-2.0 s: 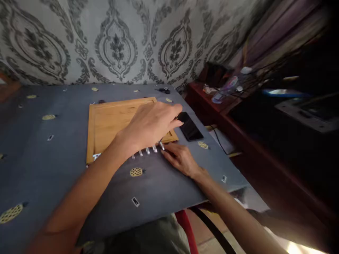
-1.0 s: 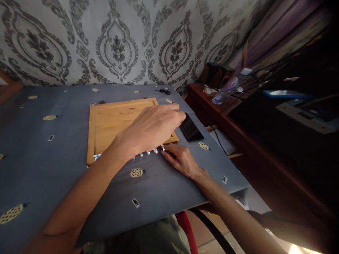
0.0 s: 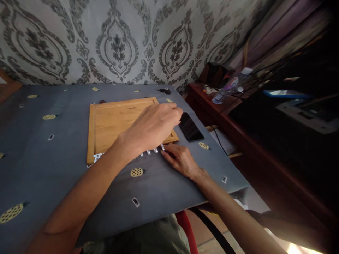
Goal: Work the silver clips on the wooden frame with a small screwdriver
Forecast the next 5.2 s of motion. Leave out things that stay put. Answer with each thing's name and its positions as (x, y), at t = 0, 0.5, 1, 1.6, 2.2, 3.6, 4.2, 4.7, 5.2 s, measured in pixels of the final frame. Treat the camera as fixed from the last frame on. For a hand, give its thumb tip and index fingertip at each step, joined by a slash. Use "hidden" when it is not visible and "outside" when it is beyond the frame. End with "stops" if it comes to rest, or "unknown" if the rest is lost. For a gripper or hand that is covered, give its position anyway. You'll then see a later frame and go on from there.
small yellow and black screwdriver: hidden hidden hidden hidden (173, 128) (188, 128) (192, 129) stops
left hand: (175, 118)/(171, 126) (177, 121)/(171, 126) (178, 121)/(171, 127) (178, 121)/(170, 126) (178, 116)/(178, 125) (203, 94)/(194, 107) (207, 100)/(197, 110) (208, 100)/(195, 110) (208, 92)/(195, 108)

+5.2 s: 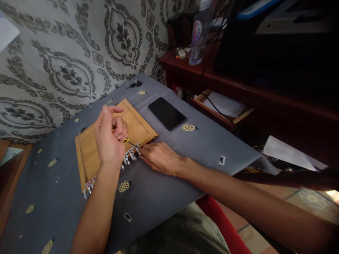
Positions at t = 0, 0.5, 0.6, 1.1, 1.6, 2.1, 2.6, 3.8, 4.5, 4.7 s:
left hand: (110, 99)/(122, 114) (103, 99)/(119, 116) (98, 99)/(117, 116) (107, 107)/(114, 118) (105, 106)/(117, 118) (96, 103)/(117, 118) (104, 104)/(119, 118) (126, 127)/(117, 136) (123, 130)/(122, 135) (127, 131)/(119, 134)

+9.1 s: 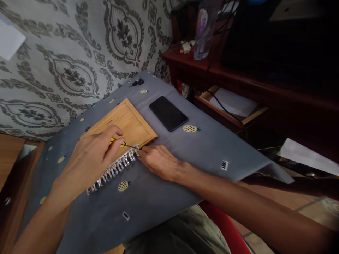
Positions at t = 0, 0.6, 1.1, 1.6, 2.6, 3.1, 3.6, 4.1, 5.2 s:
small yellow and black screwdriver: (122, 144) (121, 143) (122, 143) (119, 141) (119, 142) (121, 142) (123, 142) (125, 142) (106, 135)
left hand: (120, 138)/(119, 139) (121, 139)/(119, 135) (120, 137)/(122, 133) (116, 134)/(116, 130) (117, 135)/(117, 132) (119, 136)/(119, 132) (123, 136)/(116, 144) (124, 137)/(117, 145) (107, 128)/(101, 136)

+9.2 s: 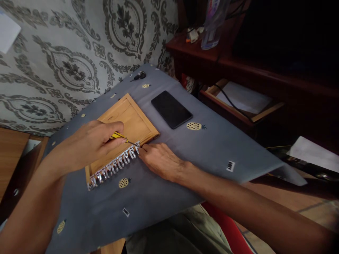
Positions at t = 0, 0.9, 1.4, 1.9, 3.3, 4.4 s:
small yellow and black screwdriver: (122, 137) (122, 137) (121, 138) (108, 136) (114, 141) (118, 138)
left hand: (123, 139)/(113, 144) (124, 137)/(112, 144) (125, 138)/(113, 145) (107, 135)/(99, 140) (114, 143)/(113, 146) (118, 139)/(111, 145)

